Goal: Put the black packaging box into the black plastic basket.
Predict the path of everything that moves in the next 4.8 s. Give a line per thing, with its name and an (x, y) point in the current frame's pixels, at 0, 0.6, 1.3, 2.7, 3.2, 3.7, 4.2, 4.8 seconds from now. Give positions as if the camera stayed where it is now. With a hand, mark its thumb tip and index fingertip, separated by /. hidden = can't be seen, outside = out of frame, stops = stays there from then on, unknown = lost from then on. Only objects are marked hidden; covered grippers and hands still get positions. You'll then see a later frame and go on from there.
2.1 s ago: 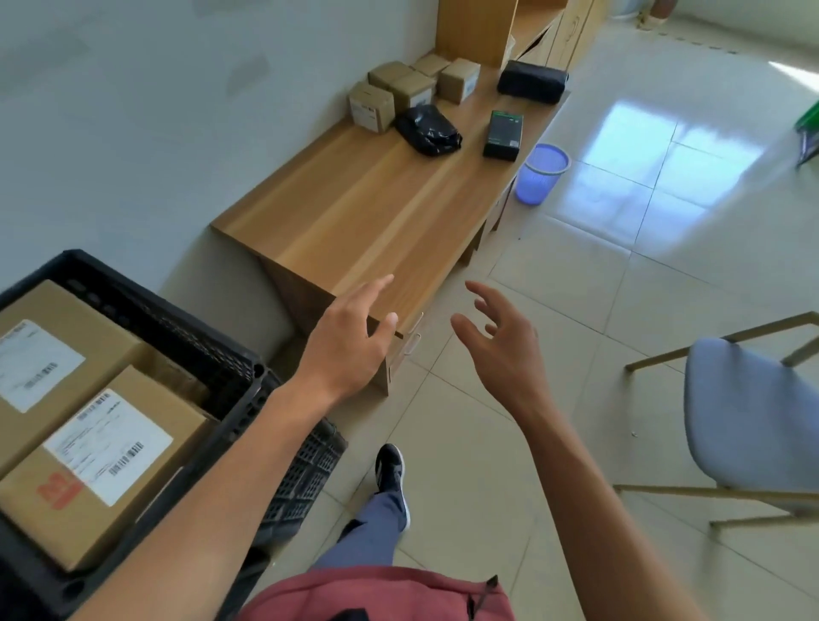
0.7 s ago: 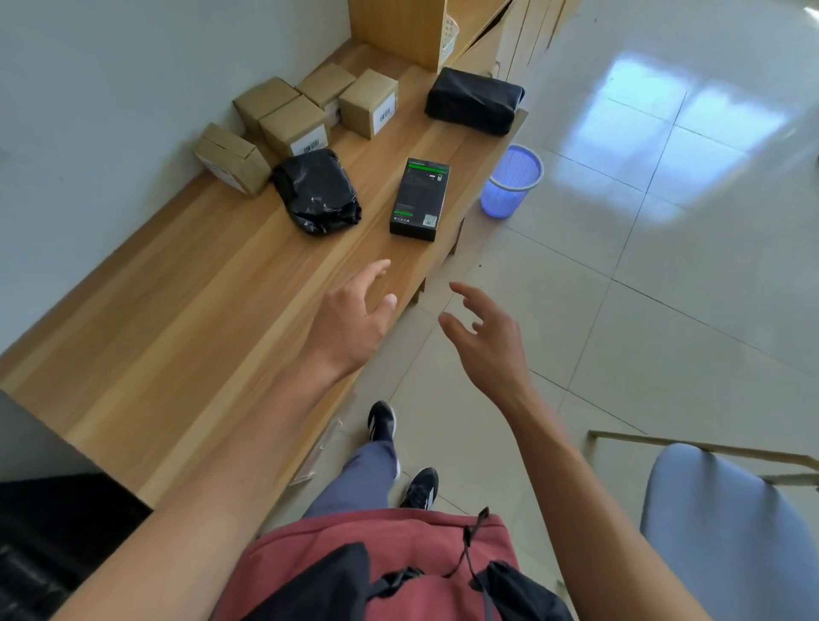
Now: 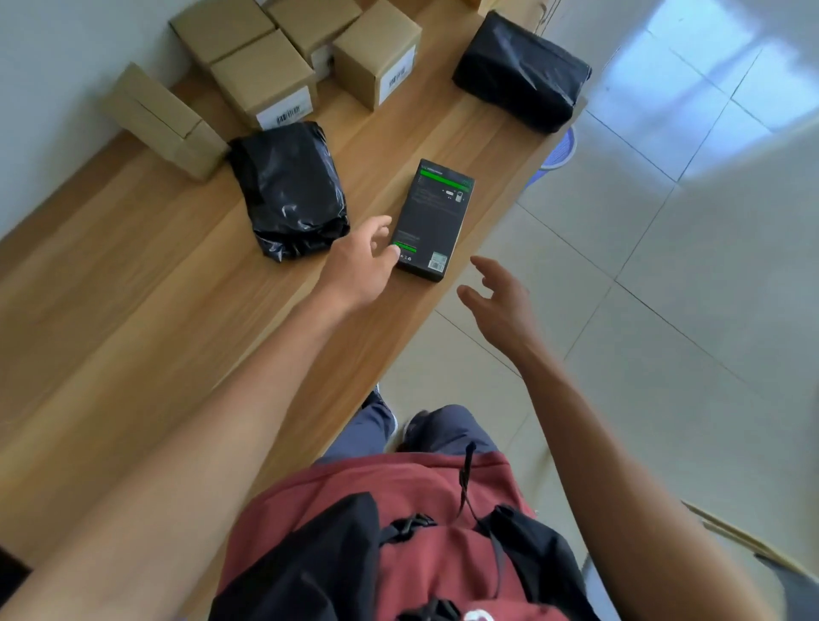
black packaging box with green accents: (431, 219) (434, 218) (408, 137) (96, 135) (59, 156) (55, 310) outside outside
left hand: (392, 246)/(387, 217) (415, 229)/(396, 209) (437, 166)/(372, 140) (110, 251)/(42, 227) (74, 273)/outside (105, 403)/(24, 392) outside outside
right hand: (463, 289)/(472, 258) (453, 255)/(448, 244) (467, 185)/(444, 129) (210, 185)/(157, 115) (177, 196)/(118, 129) (172, 282)/(70, 253) outside outside

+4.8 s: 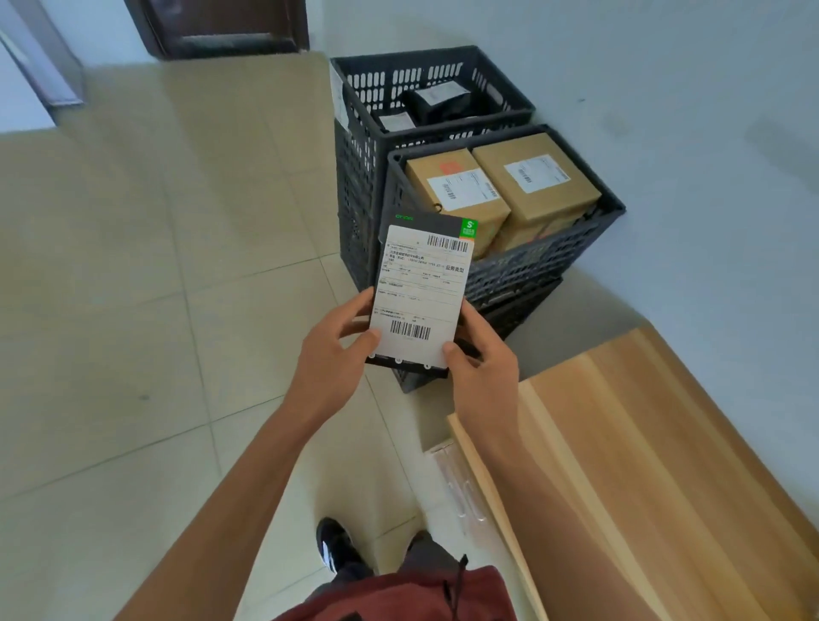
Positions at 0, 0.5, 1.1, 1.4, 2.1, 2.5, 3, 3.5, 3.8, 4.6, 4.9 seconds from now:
black packaging box with green accents: (421, 291) (387, 178) (386, 89) (360, 50) (403, 31) (382, 60) (370, 97) (370, 98) (369, 101) stops
left hand: (369, 329)/(374, 284) (342, 219)/(350, 185) (350, 130)/(361, 100) (330, 87)/(342, 68) (383, 62)/(393, 53) (382, 83)/(386, 78) (380, 113)/(371, 127) (381, 109)/(361, 113) (382, 101)/(358, 124) (383, 119)/(360, 126) (375, 114)/(382, 114)
right hand: (452, 349)/(459, 295) (417, 233)/(419, 191) (407, 147)/(408, 111) (377, 104)/(381, 66) (419, 80)/(425, 61) (407, 100)/(401, 84) (396, 125)/(381, 113) (388, 131)/(379, 120) (385, 127)/(381, 126) (387, 133)/(384, 130) (396, 139)/(390, 135)

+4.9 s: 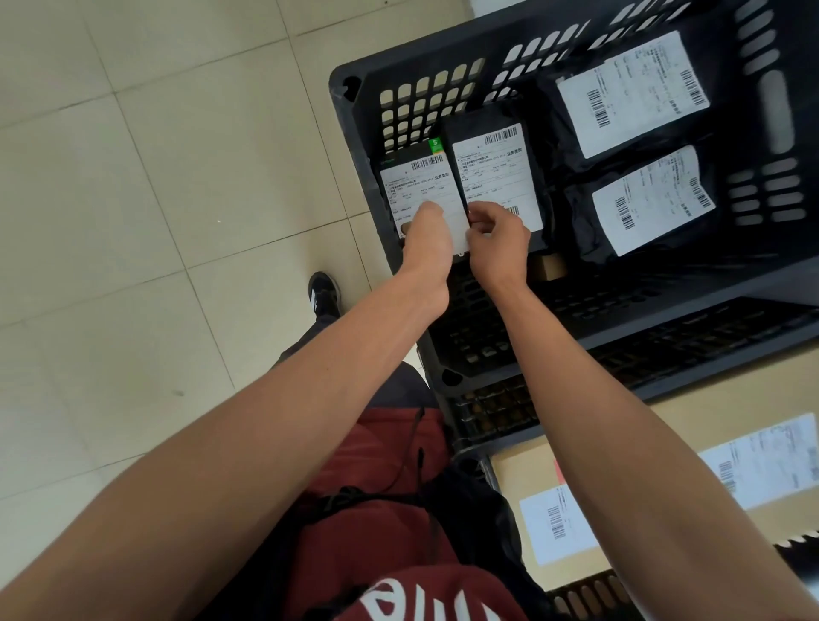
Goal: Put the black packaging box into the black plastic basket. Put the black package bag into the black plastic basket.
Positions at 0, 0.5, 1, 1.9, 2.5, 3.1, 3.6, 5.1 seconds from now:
left hand: (441, 223)/(457, 218) (421, 230)/(453, 227) (414, 193)/(432, 202) (492, 156)/(509, 146) (503, 304)/(552, 283) outside outside outside
right hand: (481, 235)/(471, 209) (474, 248)/(467, 227) (442, 218)/(454, 223) (554, 237)/(583, 202) (509, 405)/(562, 397) outside outside outside

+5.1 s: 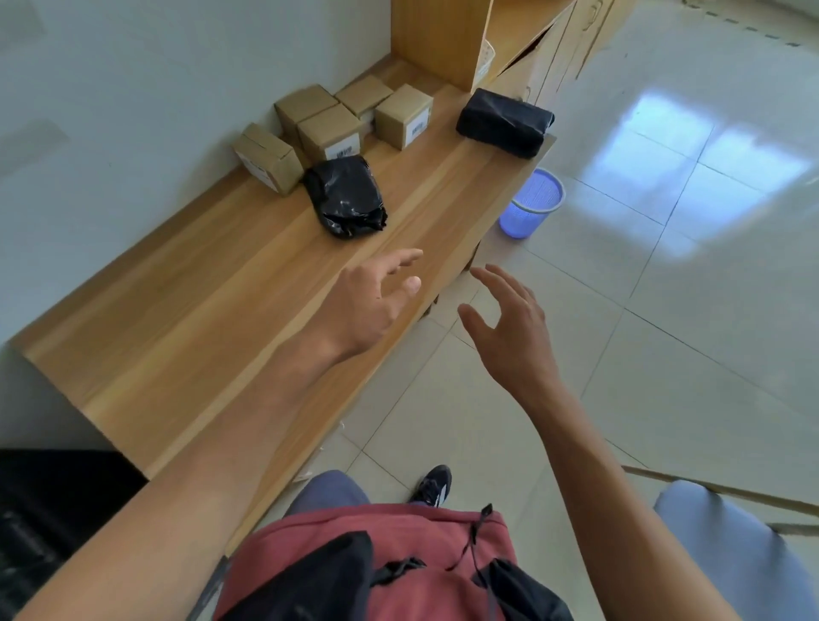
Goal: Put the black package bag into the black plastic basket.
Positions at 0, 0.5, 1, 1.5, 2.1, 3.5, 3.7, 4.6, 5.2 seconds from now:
black plastic package bag: (346, 196) (346, 196) (346, 196) (349, 194) (356, 201) (287, 158) (285, 166) (287, 150) (278, 160)
left hand: (416, 277)/(419, 249) (371, 200)/(367, 183) (344, 177)/(334, 165) (336, 187)/(318, 185) (350, 192)/(330, 194) (318, 150)/(289, 147) (307, 175)/(279, 159) (312, 146)/(283, 137) (302, 163)/(269, 143)
right hand: (462, 307)/(471, 267) (425, 223)/(424, 193) (390, 189)/(388, 168) (381, 186)/(379, 175) (375, 183)/(369, 179) (333, 114)/(312, 116) (328, 113)/(310, 117) (343, 133)/(322, 106) (334, 137)/(308, 112)

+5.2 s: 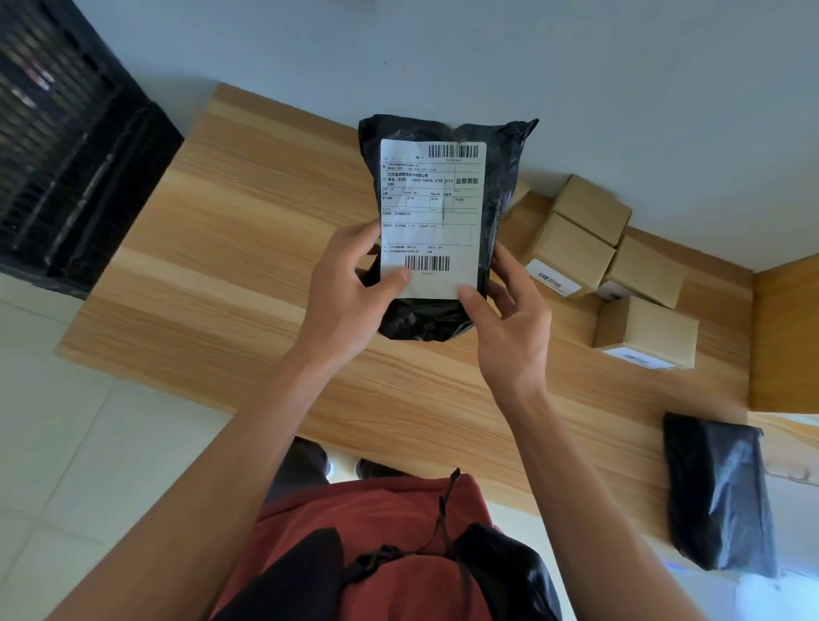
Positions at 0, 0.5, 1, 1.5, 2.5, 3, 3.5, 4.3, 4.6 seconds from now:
black plastic package bag: (435, 225) (144, 210) outside outside outside outside outside outside outside
left hand: (403, 268)/(406, 217) (109, 267)/(94, 210) outside outside outside outside outside outside outside
right hand: (467, 290)/(491, 241) (215, 265)/(215, 198) outside outside outside outside outside outside outside

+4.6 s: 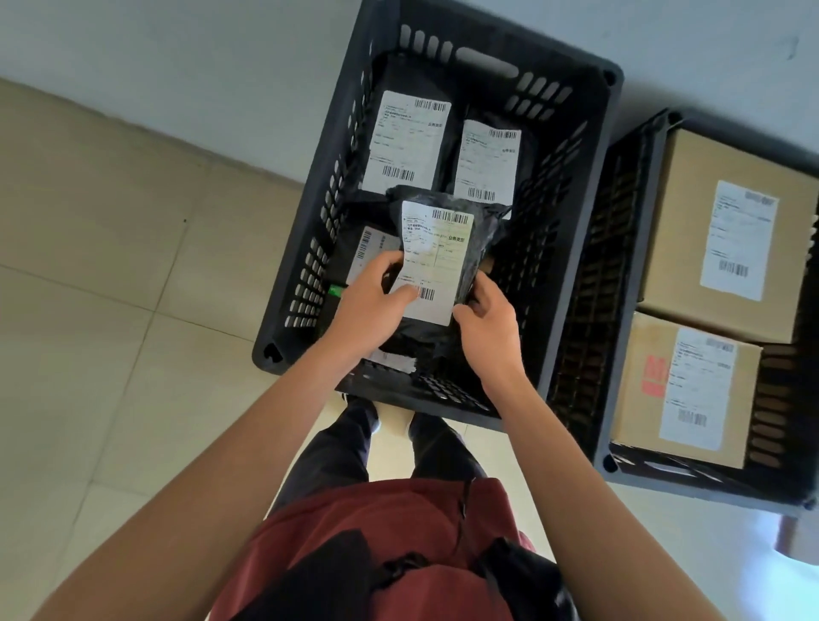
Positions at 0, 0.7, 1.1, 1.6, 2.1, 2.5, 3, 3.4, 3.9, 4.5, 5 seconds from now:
black plastic package bag: (433, 266) (495, 158) (498, 152) (491, 165) (491, 165) (491, 165) hidden hidden hidden hidden hidden
left hand: (419, 285)/(415, 253) (474, 175)/(494, 144) (486, 171)/(495, 143) (471, 208)/(468, 164) (560, 271)/(587, 221) (769, 446)/(809, 404) outside outside outside outside outside
right hand: (458, 311)/(458, 265) (517, 196)/(531, 168) (512, 197)/(523, 166) (525, 237)/(539, 211) (616, 352)/(638, 318) (795, 519)/outside outside outside outside outside outside

